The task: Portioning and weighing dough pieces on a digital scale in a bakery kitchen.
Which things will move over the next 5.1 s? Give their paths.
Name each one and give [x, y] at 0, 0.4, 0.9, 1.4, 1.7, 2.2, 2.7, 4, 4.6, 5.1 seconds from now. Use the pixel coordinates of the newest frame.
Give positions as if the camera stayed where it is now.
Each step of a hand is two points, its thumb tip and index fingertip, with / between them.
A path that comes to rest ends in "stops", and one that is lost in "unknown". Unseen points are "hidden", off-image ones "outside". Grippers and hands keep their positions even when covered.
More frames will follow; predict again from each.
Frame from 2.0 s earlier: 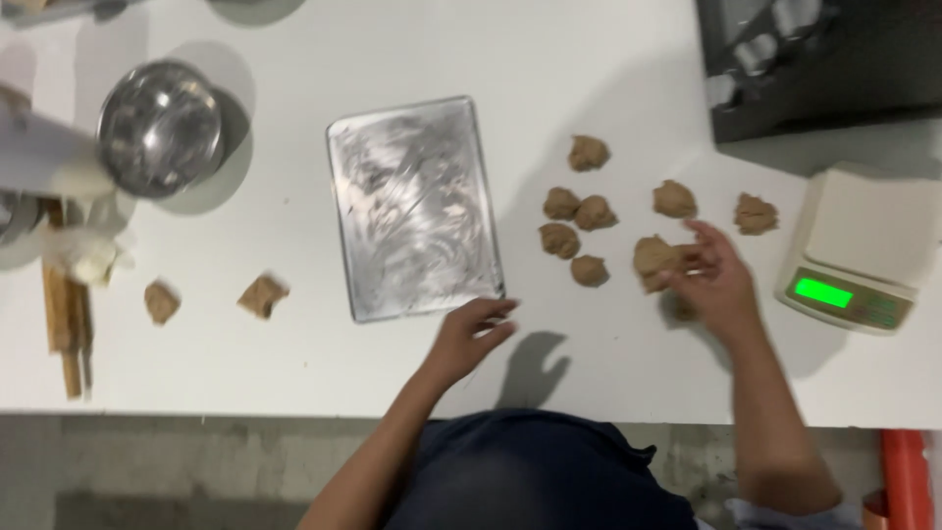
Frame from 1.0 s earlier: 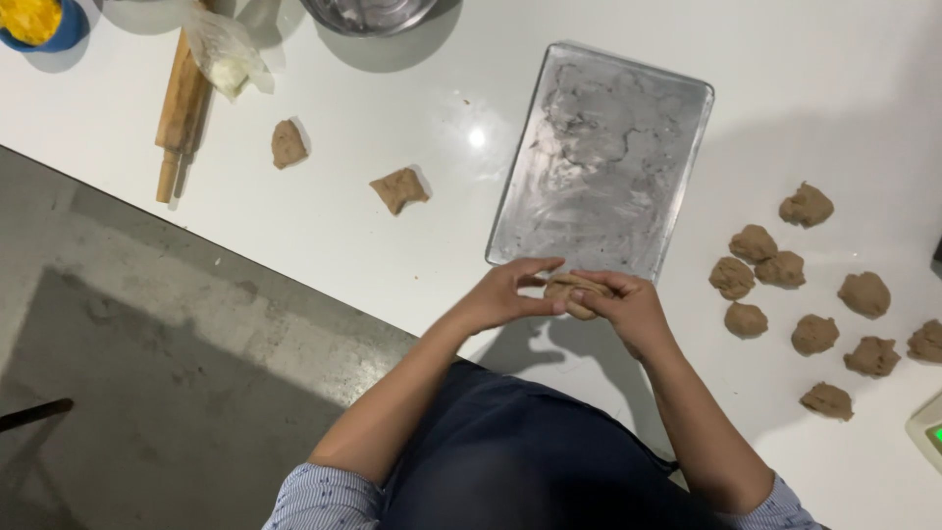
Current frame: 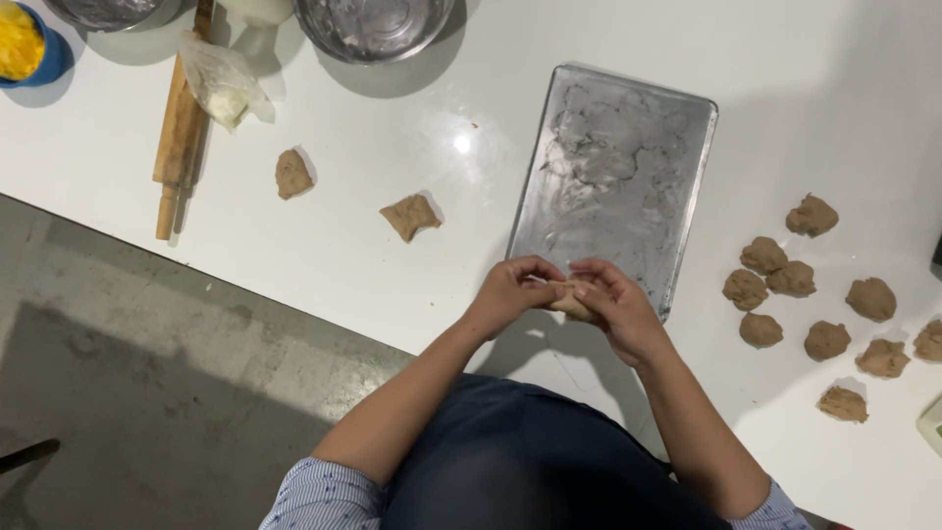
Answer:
rounded brown dough piece: [574, 299] [595, 307] [814, 342] outside outside outside outside [710, 360] [718, 349] [796, 363]
small dough scrap: hidden hidden [514, 248] [422, 261] [414, 265] [406, 268] [431, 278] stops
left hand: [559, 290]/[559, 281] [565, 295]/[562, 292] [509, 240]/[504, 232] [383, 250]/[375, 232] [381, 256]/[362, 240] [372, 256]/[344, 247] [371, 254]/[360, 249] [758, 374]/[757, 362] [706, 330]/[708, 325] [558, 260]/[552, 246]
right hand: [579, 287]/[576, 266] [583, 311]/[585, 299] [852, 345]/[839, 329] outside outside outside outside [823, 395]/[791, 339] [768, 367]/[762, 348] unknown

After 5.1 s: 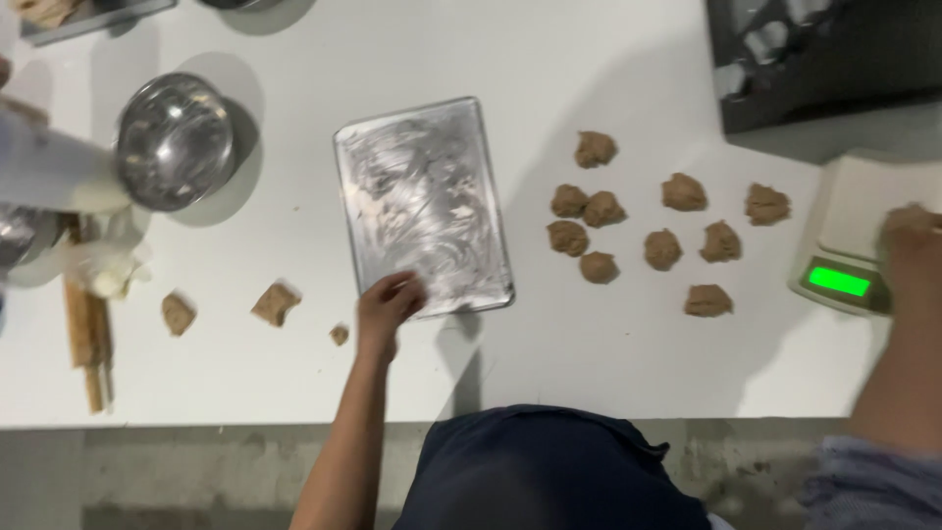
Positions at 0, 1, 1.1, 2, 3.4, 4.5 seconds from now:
rounded brown dough piece: [697, 266] [867, 217] [867, 217] [719, 170] hidden [623, 144]
flat squarish dough piece: [275, 303] [275, 303] [275, 303] [275, 303] [266, 310] [402, 296]
white plastic dough scraper: [458, 364] [458, 364] [458, 364] [458, 364] [456, 353] [429, 358]
left hand: [412, 283]/[411, 273] [339, 361]/[335, 361] [337, 366]/[330, 363] [336, 343]/[331, 343] [312, 320]/[280, 294] [325, 312]/[347, 294]

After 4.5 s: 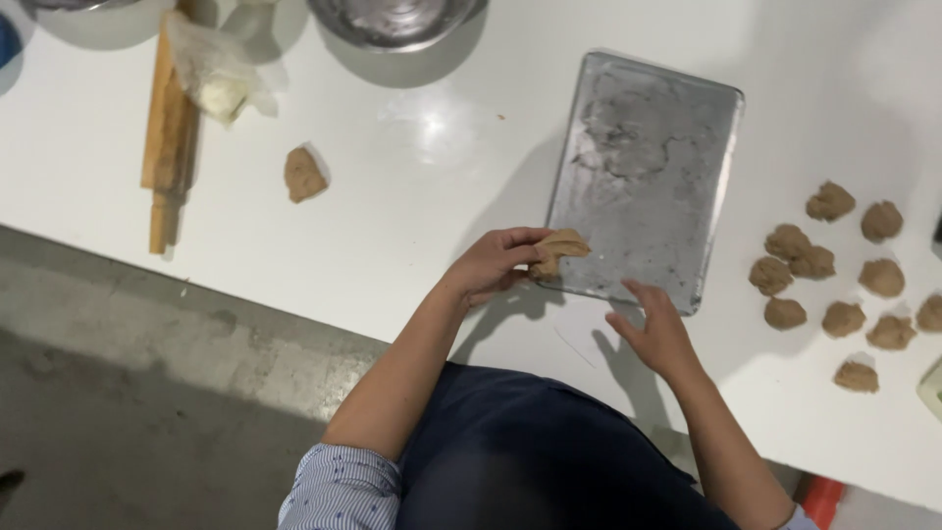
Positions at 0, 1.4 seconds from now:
flat squarish dough piece: [555, 252] outside
left hand: [542, 253]/[554, 238] [704, 316]/[682, 306]
right hand: [610, 319]/[628, 285] outside

